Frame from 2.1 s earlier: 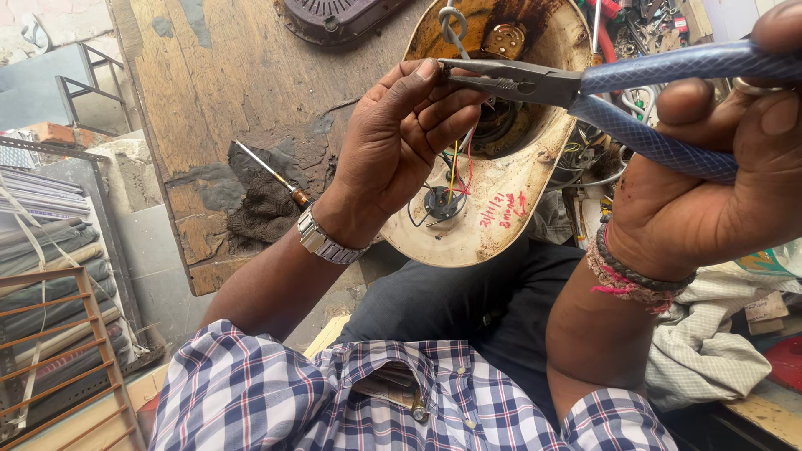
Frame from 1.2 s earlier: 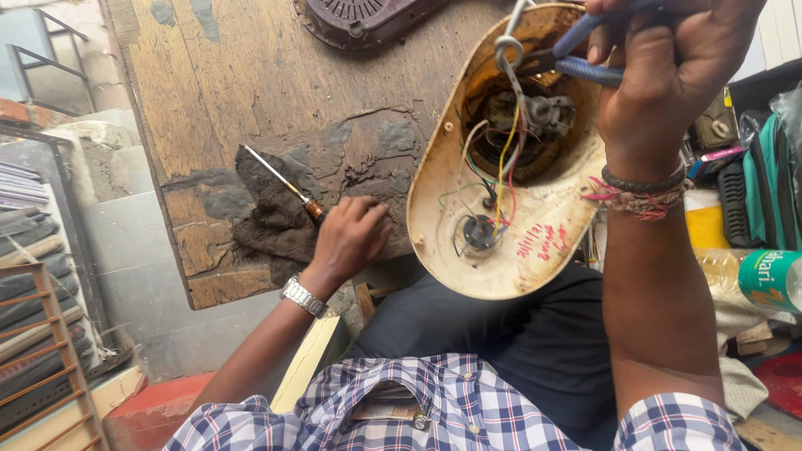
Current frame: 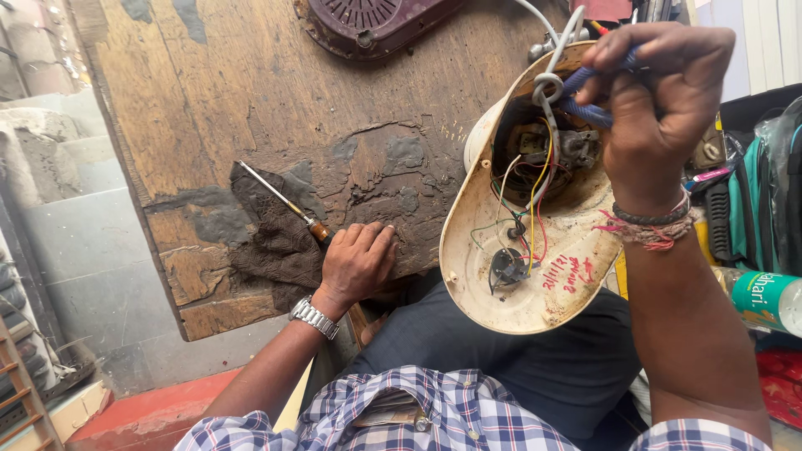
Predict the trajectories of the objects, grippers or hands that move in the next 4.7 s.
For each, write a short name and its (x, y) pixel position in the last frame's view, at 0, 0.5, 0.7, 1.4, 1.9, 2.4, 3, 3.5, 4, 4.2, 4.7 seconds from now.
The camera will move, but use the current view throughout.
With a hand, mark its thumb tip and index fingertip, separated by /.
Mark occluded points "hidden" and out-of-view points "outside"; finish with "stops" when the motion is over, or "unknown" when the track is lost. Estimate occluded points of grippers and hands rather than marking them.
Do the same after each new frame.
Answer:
blue-handled long-nose pliers: (574, 95) (710, 62) (785, 44) (591, 111) (576, 133) (606, 127) (585, 143) (575, 141) (569, 147) (570, 154) (577, 143)
left hand: (395, 244)/(392, 225) (374, 227)/(381, 207) (361, 211)/(366, 202) (419, 112)/(418, 103) (450, 139)/(460, 80) (453, 123)/(466, 54) (458, 135)/(497, 64) (455, 138)/(500, 70) (453, 140)/(502, 82) (450, 143)/(502, 89) (452, 138)/(499, 75)
right hand: (623, 55)/(656, 55) (796, 133)/outside outside outside (736, 127)/(790, 69) (789, 129)/outside (739, 155)/(774, 118) (728, 147)/(761, 107) (719, 161)/(749, 143) (730, 168)/(741, 176) (734, 153)/(768, 93)

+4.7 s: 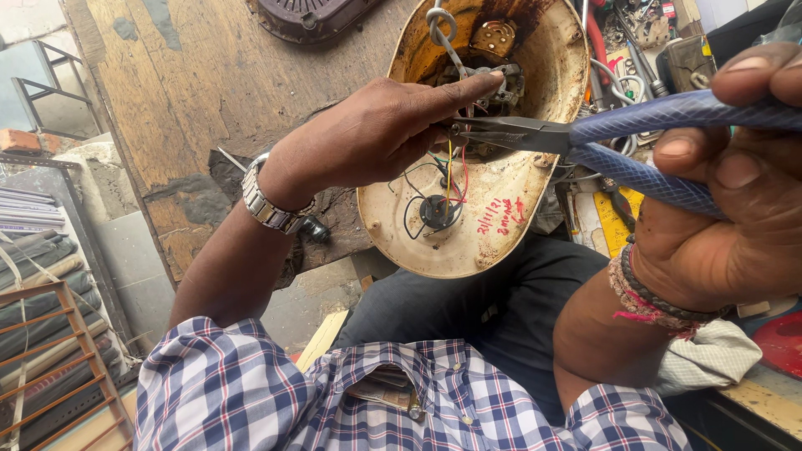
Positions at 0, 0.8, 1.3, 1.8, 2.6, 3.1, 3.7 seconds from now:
blue-handled long-nose pliers: (576, 140) (569, 147) (531, 127) (454, 67) (422, 77) (449, 80) (700, 53)
black and orange-handled screwdriver: (242, 168) (242, 168) (242, 168) (242, 168) (242, 168) (242, 168) (281, 187)
cream mixer grinder body with motor and wires: (471, 135) (471, 135) (471, 135) (459, 124) (461, 136) (456, 136) (449, 124)
left hand: (447, 135)/(496, 70) (450, 136)/(504, 80) (390, 94)/(390, 31) (362, 125)/(364, 82) (366, 133)/(367, 90) (354, 135)/(357, 96) (304, 219)/(317, 213)
right hand: (737, 150)/(773, 88) (725, 158)/(753, 126) (637, 116)/(695, 75) (459, 60)/(465, 25) (432, 81)/(420, 47) (481, 103)/(484, 61) (782, 32)/outside

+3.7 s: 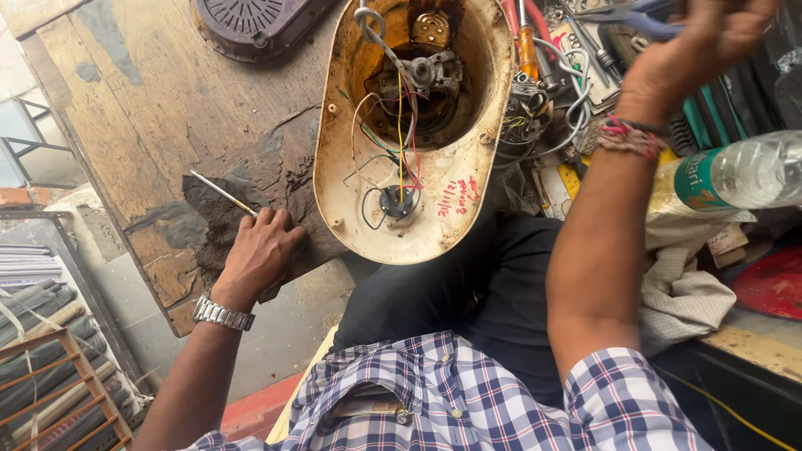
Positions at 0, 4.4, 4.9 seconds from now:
black and orange-handled screwdriver: (254, 214) (470, 17) (471, 25)
left hand: (285, 241)/(296, 233) (436, 43)/outside (296, 145)/(287, 105)
right hand: outside outside (494, 16)/outside

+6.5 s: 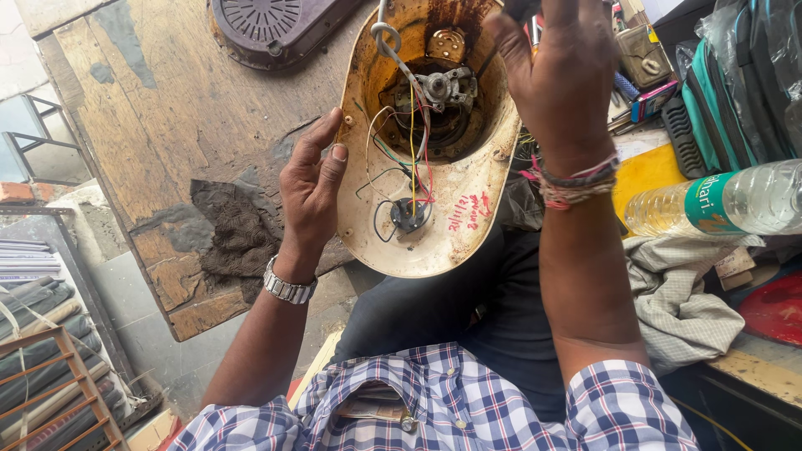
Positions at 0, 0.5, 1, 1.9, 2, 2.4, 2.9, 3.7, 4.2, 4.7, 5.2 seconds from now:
black and orange-handled screwdriver: (501, 48) (508, 41) (505, 49) (512, 40) (513, 44) (506, 46) (508, 40) (509, 41) (506, 30) (506, 37) (529, 91)
left hand: (343, 151)/(336, 116) (344, 154)/(337, 116) (339, 152)/(338, 117) (346, 152)/(338, 115) (346, 154)/(338, 115) (347, 154)/(338, 116) (347, 153)/(338, 114) (350, 154)/(339, 113) (350, 155)/(337, 111) (351, 153)/(338, 110) (355, 162)/(341, 118)
right hand: (487, 30)/outside (511, 26)/outside (494, 32)/outside (519, 24)/outside (501, 21)/outside (495, 17)/outside (510, 25)/outside (511, 3)/outside (516, 16)/(523, 4) (504, 8)/outside (527, 141)/(629, 74)

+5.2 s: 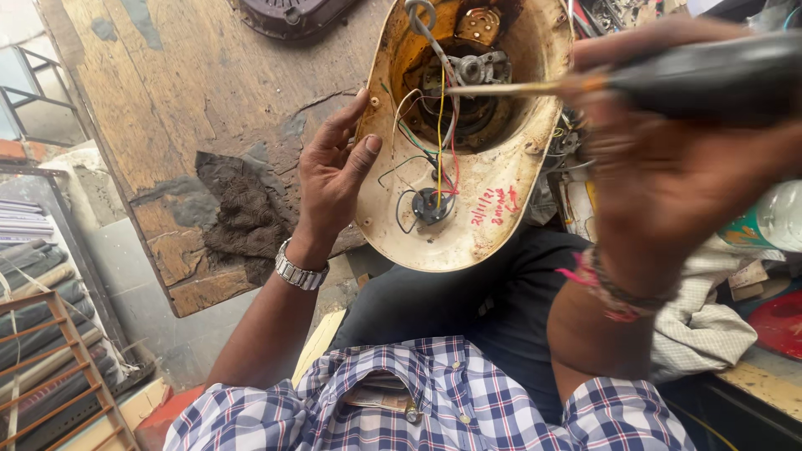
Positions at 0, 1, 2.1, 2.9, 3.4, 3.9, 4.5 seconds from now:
black and orange-handled screwdriver: (589, 85) (448, 104) (433, 69) (418, 90) (442, 60) (414, 93) (430, 78)
right hand: (577, 140)/(711, 75) (444, 121)/(442, 83) (406, 104)/(415, 17) (398, 113)/(390, 41) (407, 109)/(396, 25) (396, 117)/(392, 37) (399, 109)/(413, 19)

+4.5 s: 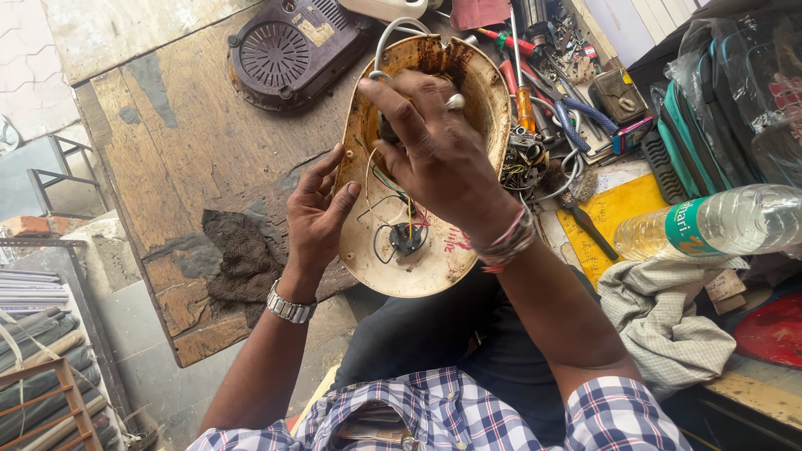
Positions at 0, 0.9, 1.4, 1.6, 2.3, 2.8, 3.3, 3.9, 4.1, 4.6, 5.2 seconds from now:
black and orange-handled screwdriver: (391, 125) (380, 140) (386, 133) (388, 134) (453, 111) (426, 82) (402, 66) (402, 69) (400, 72) (399, 67) (394, 65)
cream mixer grinder body with motor and wires: (424, 165) (424, 166) (423, 166) (423, 164) (445, 167) (439, 170) (435, 171) (435, 169) (435, 169) (436, 170) (442, 169)
left hand: (356, 187)/(342, 148) (356, 190)/(343, 150) (356, 190)/(342, 149) (355, 190)/(341, 150) (394, 218)/(369, 178) (393, 215)/(368, 178) (395, 215)/(366, 176) (396, 217)/(367, 177) stops
right hand: (371, 152)/(370, 83) (364, 165)/(347, 104) (379, 161)/(368, 86) (381, 156)/(375, 86) (456, 108)/(531, 33) (426, 81)/(464, 27) (401, 65)/(411, 23) (399, 70)/(406, 25) (400, 74)/(405, 26) (387, 72)/(397, 27) (383, 80)/(381, 28)

